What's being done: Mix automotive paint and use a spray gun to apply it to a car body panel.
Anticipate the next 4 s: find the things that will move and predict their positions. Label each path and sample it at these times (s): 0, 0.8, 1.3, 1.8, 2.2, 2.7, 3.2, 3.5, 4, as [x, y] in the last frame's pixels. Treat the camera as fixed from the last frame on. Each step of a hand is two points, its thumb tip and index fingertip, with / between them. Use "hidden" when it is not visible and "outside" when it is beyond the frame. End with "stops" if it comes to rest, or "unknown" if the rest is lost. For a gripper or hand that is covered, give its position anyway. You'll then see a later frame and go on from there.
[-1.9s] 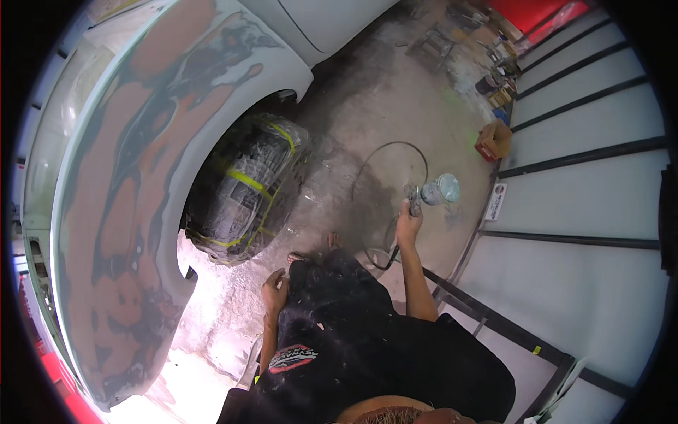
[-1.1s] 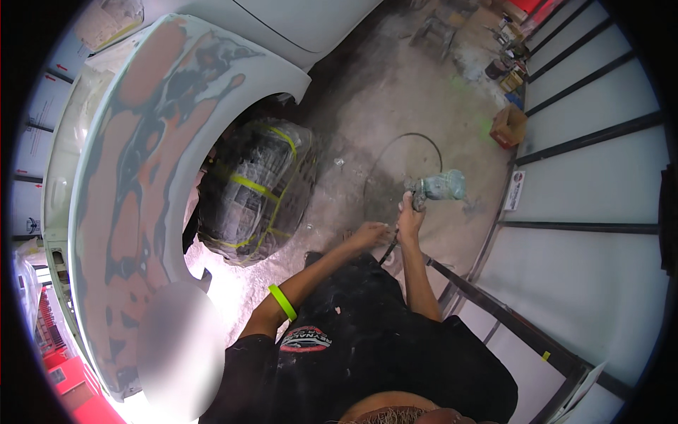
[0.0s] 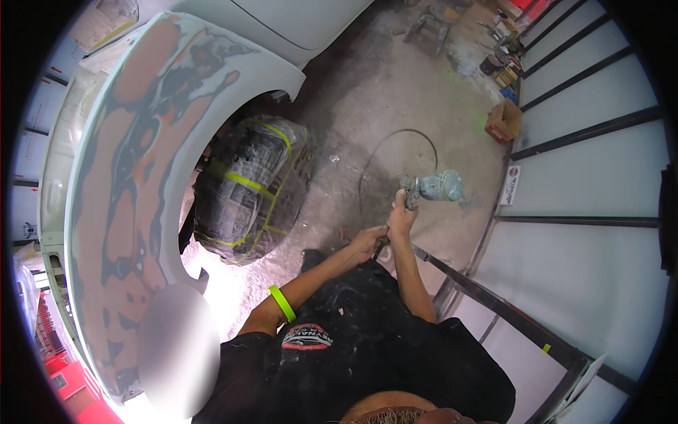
paint spray gun with cup: [427, 189] [406, 158] [426, 173] [344, 150] [320, 79] [236, 133] [264, 124] [250, 137] [238, 157]
black air hose: [406, 130] [349, 165] [390, 131] [409, 167] [331, 179] [296, 159] [314, 184] [305, 175] [318, 175]
left hand: [387, 229]/[392, 230] [307, 242]/[307, 238] [285, 291]/[286, 297] [276, 284]/[281, 290] [290, 298]/[296, 302] [276, 297]/[285, 301] [272, 214]/[276, 204] [234, 198]/[213, 181] [243, 216]/[233, 202]
right hand: [402, 191]/[399, 198] [378, 170]/[378, 170] [403, 179]/[401, 180] [336, 170]/[331, 173] [303, 98]/[315, 119] [229, 161]/[255, 166] [250, 154]/[271, 165] [242, 167]/[246, 159] [245, 211]/[236, 204]

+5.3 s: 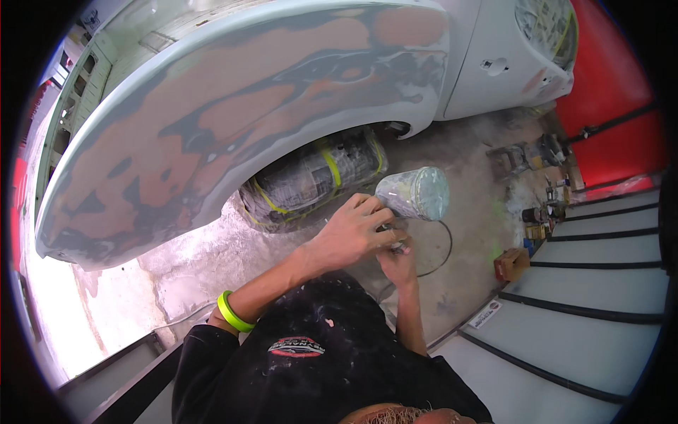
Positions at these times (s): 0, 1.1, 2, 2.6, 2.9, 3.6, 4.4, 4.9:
paint spray gun with cup: [405, 201] [441, 175] [450, 174] [411, 161] [371, 170] [486, 134] [447, 117] [481, 110]
black air hose: [450, 242] [474, 231] [473, 233] [468, 227] [460, 229] [438, 219] [415, 217] [411, 215]
left hand: [385, 248]/[401, 236] [366, 234]/[365, 215] [424, 233]/[429, 212] [340, 255]/[332, 242] [339, 253]/[330, 241] [301, 315]/[291, 289] [294, 313]/[296, 287] [287, 314]/[288, 286]
right hand: [374, 243]/[377, 233] [426, 192]/[420, 199] [429, 192]/[426, 199] [390, 181]/[387, 178] [357, 206]/[357, 202] [464, 137]/[459, 149] [421, 137]/[419, 153] [455, 119]/[454, 141]

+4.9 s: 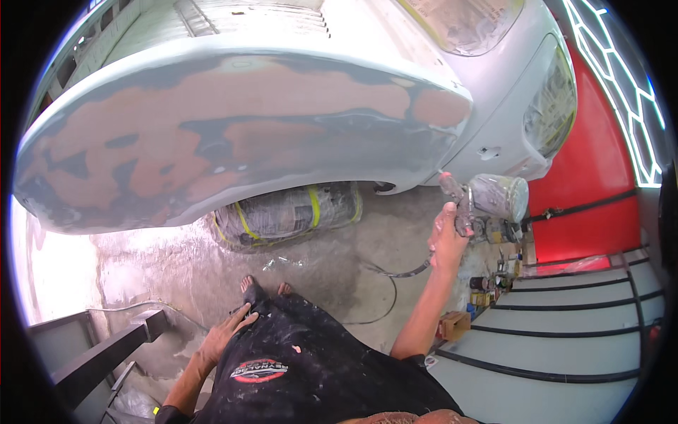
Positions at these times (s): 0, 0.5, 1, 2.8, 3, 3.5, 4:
paint spray gun with cup: [477, 199] [411, 189] [494, 191] [469, 147] [433, 133] [503, 148] [501, 130]
black air hose: [392, 276] [390, 272] [392, 266] [378, 256] [371, 254] [376, 250] [374, 237]
left hand: [250, 342]/[255, 315] [246, 342]/[252, 315] [260, 336]/[268, 311] [261, 335]/[268, 308] [262, 337]/[268, 309] [264, 332]/[271, 303] [266, 333]/[272, 302]
right hand: [453, 202]/[445, 219] [383, 223]/[382, 232] [476, 194]/[468, 210] [447, 165]/[444, 182] [421, 172]/[416, 187] [483, 156]/[478, 172] [483, 145]/[478, 163]

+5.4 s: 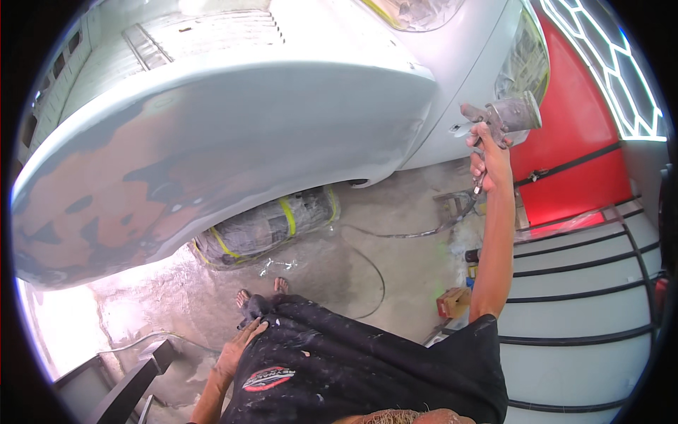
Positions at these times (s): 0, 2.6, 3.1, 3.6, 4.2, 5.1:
paint spray gun with cup: [497, 118] [392, 207] [427, 212] [381, 235] [229, 302] [229, 300]
black air hose: [360, 233] [436, 260] [362, 264] [387, 275] [338, 289] [336, 291]
right hand: [482, 123]/[476, 132] [382, 224]/[374, 225] [411, 218]/[401, 228] [353, 242]/[347, 241] [210, 329]/[217, 314] [211, 315]/[220, 308]

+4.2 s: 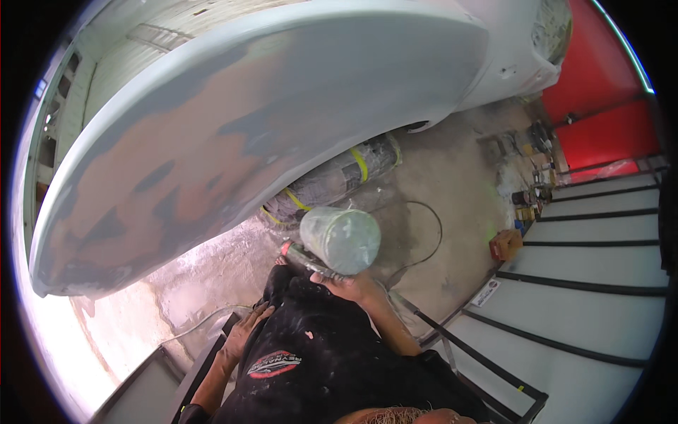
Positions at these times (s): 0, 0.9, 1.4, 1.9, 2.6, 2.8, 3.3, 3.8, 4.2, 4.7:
paint spray gun with cup: [329, 249] [323, 250] [397, 241] [256, 274] [382, 259] [300, 260] [336, 247] [312, 261] [242, 290] [427, 273]
black air hose: [438, 220] [429, 225] [337, 280] [376, 235] [321, 291] [392, 253] [384, 286] [358, 301] [329, 300] [314, 331]
left hand: [271, 337]/[273, 311] [278, 359]/[276, 331] [230, 355]/[233, 332] [218, 364]/[221, 342] [217, 362]/[221, 343] [217, 363]/[222, 344] [217, 362]/[222, 343] [223, 357]/[228, 338] [221, 355]/[225, 336] [217, 354]/[222, 334]
right hand: [311, 280]/[316, 264] [304, 268]/[312, 260] [354, 243]/[361, 246] [245, 290]/[256, 277] [340, 252]/[350, 250] [274, 271]/[284, 263] [301, 259]/[314, 243] [275, 276]/[292, 271] [221, 319]/[231, 306] [384, 267]/[380, 283]

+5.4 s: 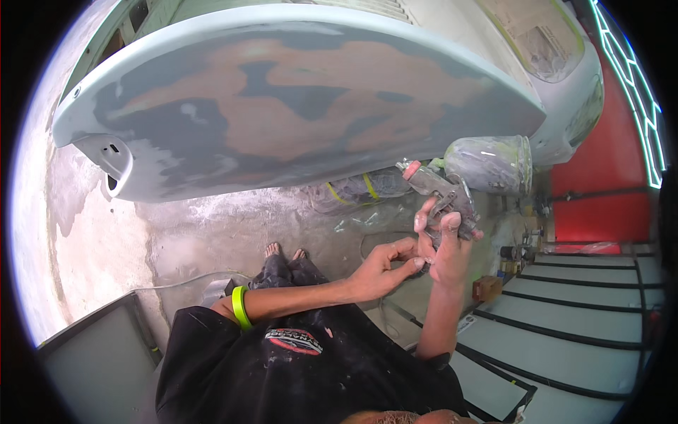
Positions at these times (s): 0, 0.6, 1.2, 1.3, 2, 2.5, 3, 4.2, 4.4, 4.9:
paint spray gun with cup: [463, 180] [484, 194] [530, 216] [523, 206] [544, 177] [496, 126] [547, 132] [125, 49] [102, 101] [501, 169]
black air hose: [387, 233] [406, 242] [410, 248] [406, 250] [426, 259] [397, 259] [417, 253] [148, 274] [127, 269] [321, 282]
left hand: [421, 264]/[428, 259] [435, 256]/[442, 262] [463, 250]/[467, 262] [451, 249]/[459, 253] [233, 262]/[225, 255] [251, 245]/[247, 240] [247, 253]/[239, 247] [227, 263]/[220, 261] [223, 263]/[216, 261] [219, 266]/[211, 264]
right hand: [454, 211]/[429, 209] [473, 214]/[449, 202] [511, 214]/[493, 218] [504, 212]/[485, 219] [523, 178]/[511, 191] [466, 154]/[459, 182] [529, 142]/[521, 163] [107, 104]/[126, 111] [82, 178]/[100, 155] [473, 184]/[457, 194]

